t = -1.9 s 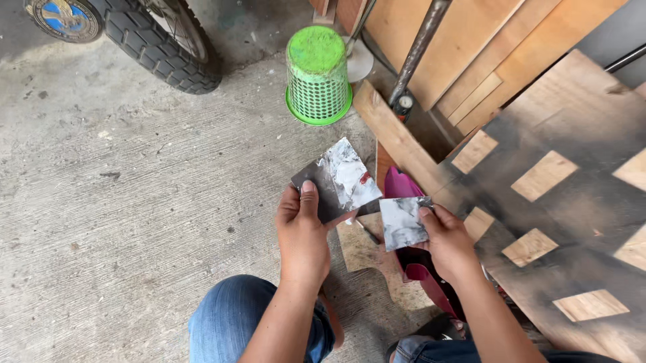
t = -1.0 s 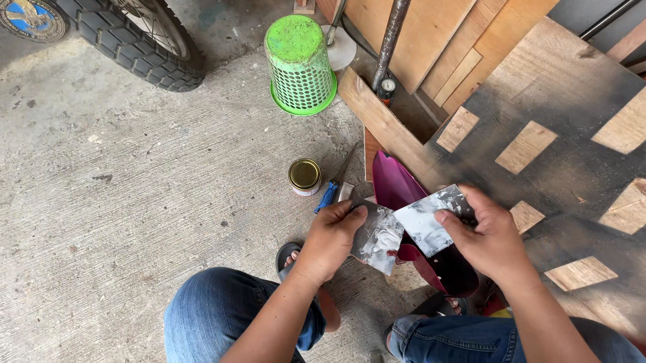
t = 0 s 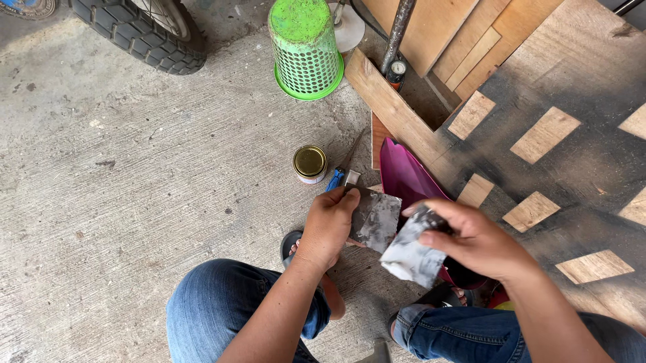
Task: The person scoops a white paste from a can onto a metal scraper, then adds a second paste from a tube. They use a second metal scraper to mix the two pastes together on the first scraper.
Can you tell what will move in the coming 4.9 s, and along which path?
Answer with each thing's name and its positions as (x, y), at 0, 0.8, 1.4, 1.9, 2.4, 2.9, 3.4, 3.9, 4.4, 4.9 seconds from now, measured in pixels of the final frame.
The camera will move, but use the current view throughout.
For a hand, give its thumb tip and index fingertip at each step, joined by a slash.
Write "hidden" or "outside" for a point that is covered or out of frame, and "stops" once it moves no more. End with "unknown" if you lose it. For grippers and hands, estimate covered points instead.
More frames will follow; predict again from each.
metal scraper with paste and a bare dark end: (369, 218) (375, 194) (374, 209) (392, 225) (382, 224) (368, 220) (380, 225) (373, 228) (379, 230) (379, 227)
metal scraper with mottled white and black residue: (418, 247) (418, 222) (436, 194) (481, 222) (441, 239) (412, 233) (421, 231) (412, 229) (415, 233) (413, 225)
left hand: (349, 197)/(357, 199) (355, 182)/(356, 186) (353, 185)/(356, 188) (379, 198)/(375, 210) (370, 203)/(362, 217) (358, 197)/(358, 199) (371, 202)/(369, 207) (369, 205)/(370, 203) (374, 207)/(369, 211) (374, 203)/(366, 208)
right hand: (424, 236)/(408, 215) (426, 251)/(399, 236) (473, 213)/(423, 194) (484, 213)/(495, 183) (443, 233)/(453, 217) (421, 260)/(396, 256) (442, 249)/(400, 249) (430, 254)/(394, 257) (430, 253)/(400, 257) (435, 247)/(397, 251)

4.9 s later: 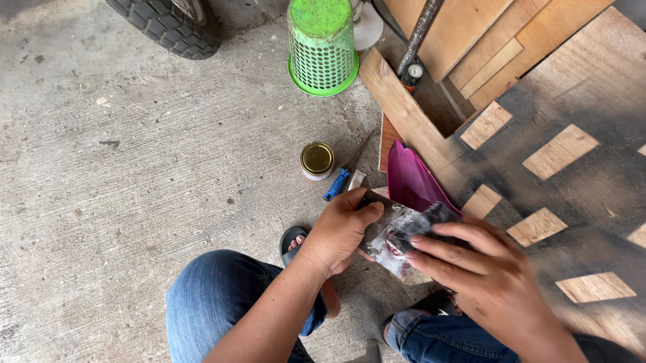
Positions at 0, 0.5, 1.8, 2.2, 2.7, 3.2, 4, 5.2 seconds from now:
metal scraper with paste and a bare dark end: (389, 232) (388, 235) (383, 222) (392, 215) (402, 226) (400, 225) (377, 202) (415, 240)
metal scraper with mottled white and black residue: (427, 234) (426, 239) (432, 229) (437, 229) (458, 233) (433, 238) (469, 247) (482, 242)
left hand: (385, 207)/(377, 212) (382, 211)/(383, 218) (373, 199)/(368, 202) (379, 194)/(378, 205) (395, 212)/(398, 207) (395, 215)/(391, 223) (363, 186)/(358, 198) (398, 210)/(405, 206)
right hand: (448, 258)/(409, 259) (443, 258)/(407, 260) (428, 266)/(412, 258) (452, 252)/(426, 244) (461, 226)/(469, 224) (438, 235)/(444, 232) (474, 250)/(469, 234) (486, 229)/(492, 219)

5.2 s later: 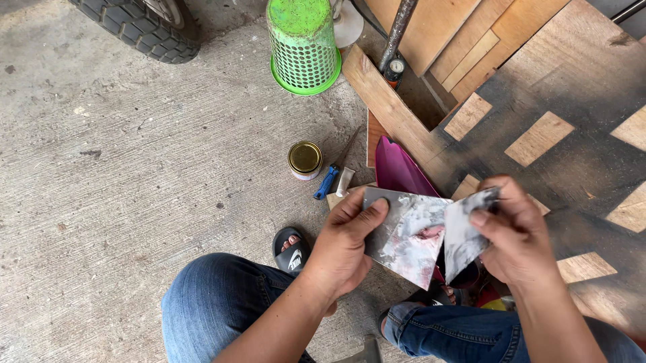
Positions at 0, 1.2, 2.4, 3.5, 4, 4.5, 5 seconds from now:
metal scraper with paste and a bare dark end: (404, 232) (376, 215) (382, 224) (381, 223) (375, 220) (378, 218) (381, 220)
metal scraper with mottled white and black residue: (468, 230) (417, 220) (417, 224) (418, 220) (413, 224) (415, 222) (416, 219)
left hand: (386, 203)/(392, 200) (361, 193)/(366, 199) (371, 201)/(367, 206) (369, 201)/(371, 208) (363, 195)/(362, 199) (365, 196)/(365, 204) (366, 197)/(372, 203)
right hand: (472, 218)/(477, 207) (440, 245)/(400, 236) (433, 245)/(401, 249) (446, 237)/(405, 241) (428, 246)/(398, 248) (435, 242)/(402, 242) (438, 238)/(398, 239)

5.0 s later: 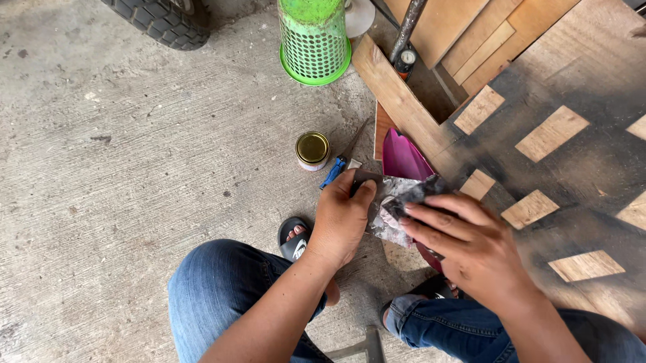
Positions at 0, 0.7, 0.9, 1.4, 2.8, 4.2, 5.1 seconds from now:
metal scraper with paste and a bare dark end: (387, 207) (375, 203) (377, 204) (380, 201) (398, 197) (397, 218) (388, 211)
metal scraper with mottled white and black residue: (422, 206) (425, 206) (423, 204) (425, 202) (427, 235) (513, 211) (453, 217)
left hand: (372, 184)/(378, 189) (363, 179)/(361, 185) (365, 181)/(368, 183) (365, 178)/(372, 184) (387, 181)/(396, 182) (382, 188)/(387, 185) (384, 195)/(397, 189)
right hand: (443, 225)/(404, 224) (434, 231)/(406, 228) (440, 226)/(404, 228) (441, 228)/(404, 223) (429, 234)/(432, 232) (532, 197)/(535, 177) (457, 211)/(470, 197)

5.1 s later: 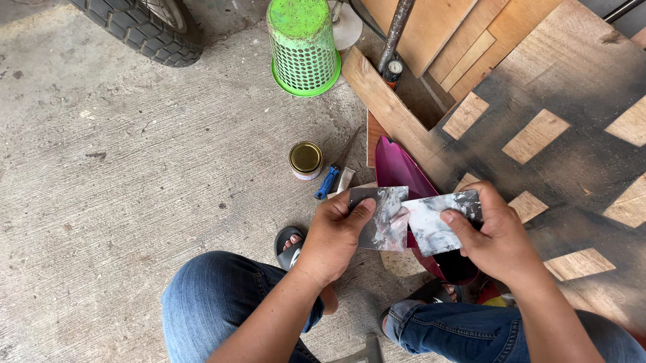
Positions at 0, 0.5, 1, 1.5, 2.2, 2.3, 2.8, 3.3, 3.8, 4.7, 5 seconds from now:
metal scraper with mottled white and black residue: (442, 221) (405, 224) (413, 214) (413, 219) (415, 213) (410, 216) (420, 217) (406, 219) (415, 220) (418, 219) (405, 218)
left hand: (373, 202)/(386, 195) (358, 191)/(350, 207) (368, 197)/(370, 198) (362, 195)/(362, 195) (376, 199)/(379, 201) (374, 199)/(380, 199) (371, 202)/(377, 200) (372, 201)/(374, 199) stops
right hand: (446, 215)/(458, 201) (433, 243)/(395, 228) (429, 233)/(398, 239) (431, 242)/(398, 241) (441, 232)/(403, 234) (430, 232)/(394, 236) (422, 247)/(403, 246) (422, 241)/(390, 248) (420, 250)/(400, 250) (434, 252)/(405, 252) (415, 243)/(389, 248)

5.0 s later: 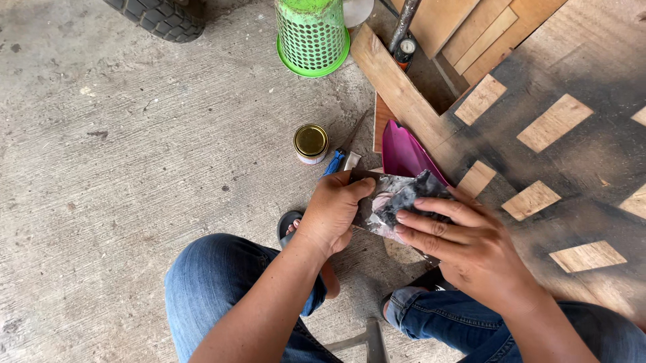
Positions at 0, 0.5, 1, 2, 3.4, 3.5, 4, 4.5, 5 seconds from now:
metal scraper with paste and a bare dark end: (382, 206) (387, 192) (391, 200) (393, 218) (390, 194) (391, 195) (401, 216) (395, 212) (400, 217)
metal scraper with mottled white and black residue: (414, 203) (445, 209) (451, 202) (418, 224) (441, 210) (444, 208) (508, 205) (481, 210) (471, 217)
left hand: (376, 184)/(377, 182) (377, 174)/(372, 196) (384, 183)/(380, 202) (394, 193)/(378, 218) (362, 164)/(373, 163) (363, 165)/(373, 167) (381, 178)/(391, 181) (373, 172)/(379, 181) (386, 184)/(362, 211)
right hand: (424, 229)/(396, 233) (454, 215)/(442, 201) (456, 195)/(463, 188) (418, 221)/(423, 215) (452, 229)/(424, 217) (437, 222)/(427, 211) (519, 203)/(520, 165) (484, 205)/(497, 183) (471, 213)/(488, 200)

